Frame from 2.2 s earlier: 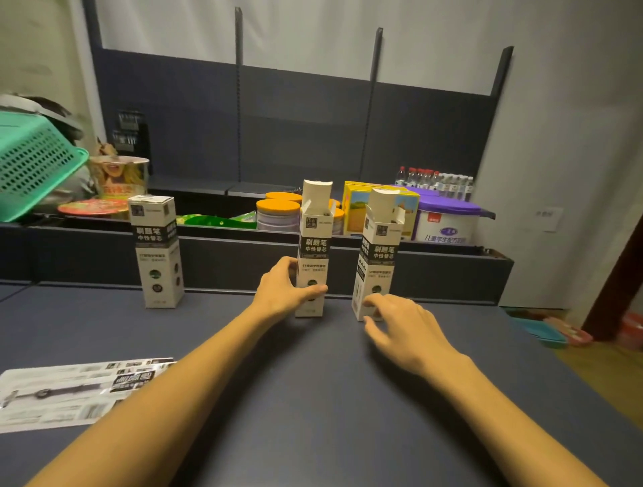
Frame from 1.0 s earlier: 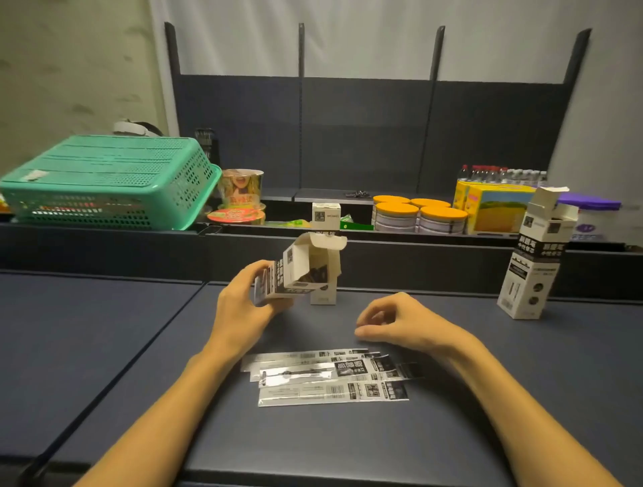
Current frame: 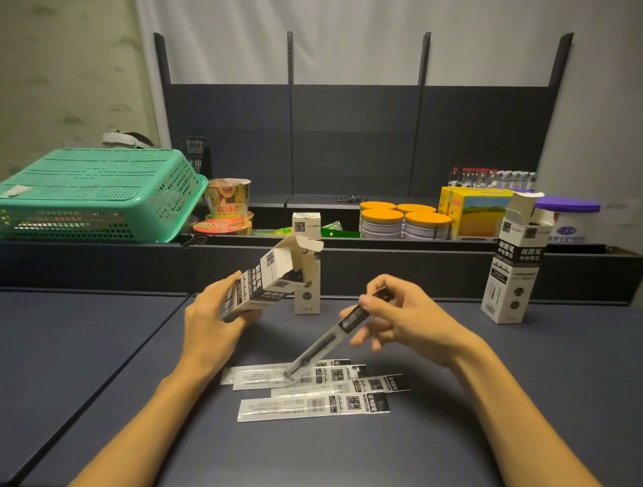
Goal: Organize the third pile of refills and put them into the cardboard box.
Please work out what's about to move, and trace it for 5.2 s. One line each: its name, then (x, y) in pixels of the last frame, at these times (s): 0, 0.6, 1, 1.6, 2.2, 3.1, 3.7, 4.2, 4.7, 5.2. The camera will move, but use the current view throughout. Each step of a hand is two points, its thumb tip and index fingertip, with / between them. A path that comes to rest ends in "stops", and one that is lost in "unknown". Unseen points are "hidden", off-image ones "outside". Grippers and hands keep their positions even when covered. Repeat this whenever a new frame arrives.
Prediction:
open white cardboard refill box: (269, 280) (270, 280) (279, 285) (280, 286) (283, 284) (279, 284) (276, 279) (278, 284) stops
pen refill in clear sleeve: (339, 333) (379, 255) (345, 276) (328, 281) hidden hidden hidden hidden hidden hidden
pen refill in white sleeve: (299, 377) (299, 377) (299, 377) (299, 377) (299, 377) (300, 362) (374, 273) (388, 251) (380, 254) (330, 279)
left hand: (258, 312)/(240, 272) (262, 310)/(244, 271) (262, 313)/(248, 273) (269, 313)/(252, 273) (269, 314)/(254, 274) (267, 313)/(251, 274) (267, 311)/(248, 274) (268, 313)/(250, 276) stops
right hand: (358, 299)/(367, 303) (413, 247)/(406, 247) (377, 266)/(373, 266) (349, 280)/(354, 263) (327, 297)/(327, 286) (346, 345)/(355, 347) (414, 249)/(421, 251) (433, 240)/(430, 241) (425, 241)/(421, 243) (348, 284)/(361, 276)

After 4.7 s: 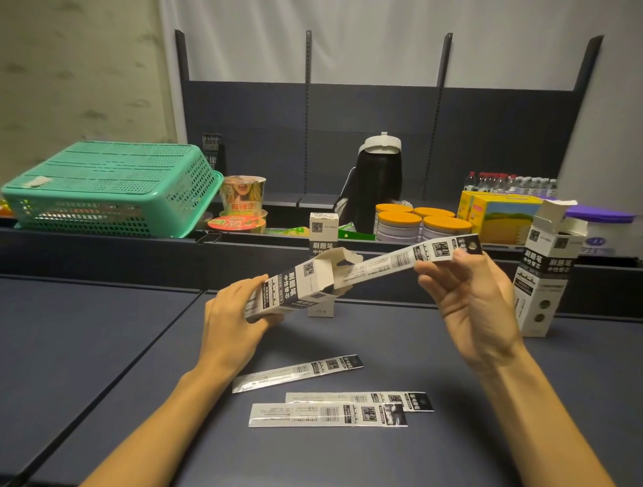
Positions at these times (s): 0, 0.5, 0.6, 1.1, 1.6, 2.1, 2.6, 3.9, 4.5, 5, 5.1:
pen refill in white sleeve: (405, 260) (349, 283) (350, 282) hidden hidden hidden hidden hidden hidden hidden hidden
pen refill in white sleeve: (297, 373) (297, 373) (297, 373) (297, 373) (300, 371) (368, 303) (406, 264) (340, 294) hidden hidden hidden
pen refill in white sleeve: (328, 415) (328, 415) (328, 415) (328, 415) (328, 415) (328, 415) (328, 415) (328, 415) (328, 415) (330, 382) (335, 369)
right hand: (452, 248)/(448, 250) (368, 289)/(381, 282) (362, 289)/(378, 275) (354, 300)/(352, 296) (343, 363)/(349, 358) (410, 269)/(410, 277) (456, 250)/(452, 258) (354, 303)/(345, 291) (379, 396)/(380, 379) (367, 395)/(384, 382) (367, 380)/(382, 372)

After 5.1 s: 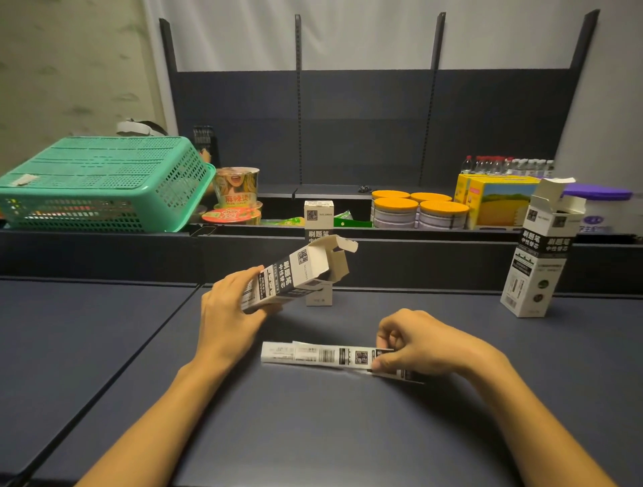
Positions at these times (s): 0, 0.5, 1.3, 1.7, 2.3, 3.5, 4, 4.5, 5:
pen refill in white sleeve: (335, 356) (372, 281) (382, 257) (371, 259) (347, 275) hidden hidden hidden hidden
pen refill in white sleeve: (357, 370) (357, 370) (357, 370) (357, 370) (357, 370) (355, 361) (372, 299) (414, 245) (390, 255)
right hand: (367, 366)/(382, 357) (410, 256)/(412, 262) (423, 249)/(422, 254) (423, 252)/(426, 257) (363, 276)/(365, 268) (382, 386)/(392, 370) (385, 278)/(389, 284) (436, 240)/(436, 245) (408, 252)/(412, 255)

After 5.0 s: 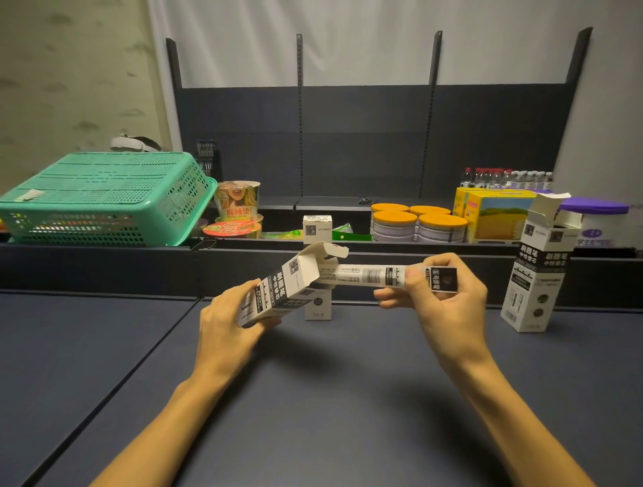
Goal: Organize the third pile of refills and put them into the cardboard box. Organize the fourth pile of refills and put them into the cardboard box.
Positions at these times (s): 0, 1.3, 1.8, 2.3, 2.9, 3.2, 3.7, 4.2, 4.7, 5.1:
open white cardboard refill box: (285, 287) (293, 294) (296, 295) (292, 291) (348, 295) (382, 281) (401, 279) (399, 279) (399, 279) hidden
pen refill in white sleeve: (382, 276) (340, 289) hidden hidden hidden hidden hidden hidden hidden hidden
left hand: (281, 318)/(261, 281) (283, 322)/(266, 283) (288, 323)/(271, 283) (284, 324)/(266, 285) (351, 329)/(332, 292) (392, 314)/(370, 285) (406, 312)/(377, 283) (309, 379)/(301, 363) outside/(0, 425) outside
right hand: (404, 268)/(409, 271) (347, 294)/(345, 280) (339, 296)/(340, 277) (353, 300)/(350, 279) (451, 343)/(455, 326) (471, 339)/(468, 319) (482, 339)/(475, 315) (408, 350)/(404, 332) (135, 388)/(151, 359) outside

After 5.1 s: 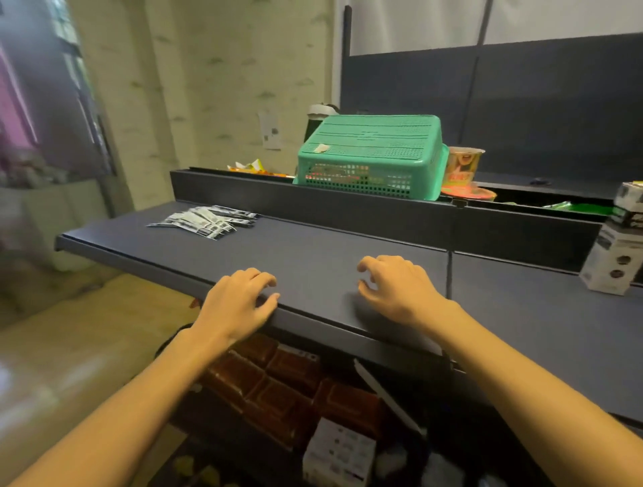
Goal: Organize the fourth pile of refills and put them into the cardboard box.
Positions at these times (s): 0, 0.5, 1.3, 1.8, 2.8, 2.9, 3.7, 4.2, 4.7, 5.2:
bunch of sleeved pen refills: (199, 224) (199, 224) (199, 223) (212, 225) (218, 230) (218, 230) (213, 230) (215, 231) (221, 208) (249, 222)
left hand: (275, 297)/(271, 291) (218, 251)/(218, 243) (180, 225)/(201, 208) (198, 229)/(223, 212) (209, 227)/(218, 221) (209, 226)/(215, 221) (204, 217)/(214, 216) (195, 227)/(203, 218) (212, 200)/(220, 189) (239, 211)/(248, 205)
right hand: (357, 275)/(359, 264) (279, 236)/(283, 227) (242, 224)/(253, 219) (249, 222)/(258, 220) (253, 221)/(260, 219) (252, 223)/(259, 220) (258, 230)/(265, 231) (262, 235)/(268, 236) (265, 227)/(268, 229) (283, 243)/(297, 239)

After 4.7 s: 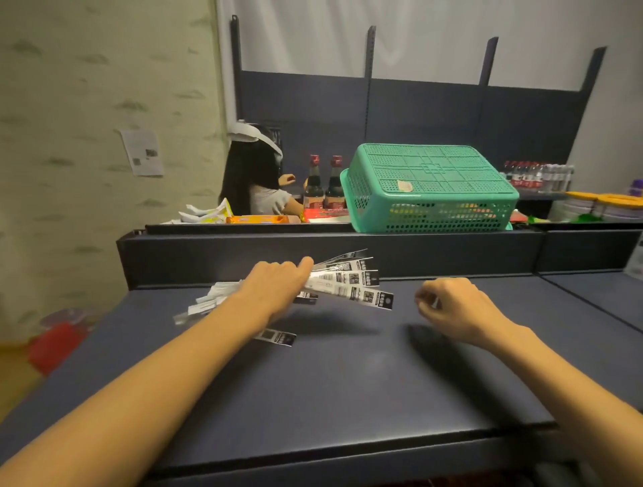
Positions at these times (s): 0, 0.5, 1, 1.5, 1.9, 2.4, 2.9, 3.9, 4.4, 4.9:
bunch of sleeved pen refills: (291, 287) (355, 300) (486, 315) (598, 308) outside outside outside outside stops
left hand: (291, 281)/(304, 260) (355, 288)/(371, 277) (494, 304)/(506, 292) (613, 300)/(621, 289) outside outside outside outside outside outside
right hand: (418, 304)/(417, 305) (497, 323)/(498, 312) outside outside outside outside outside outside outside outside

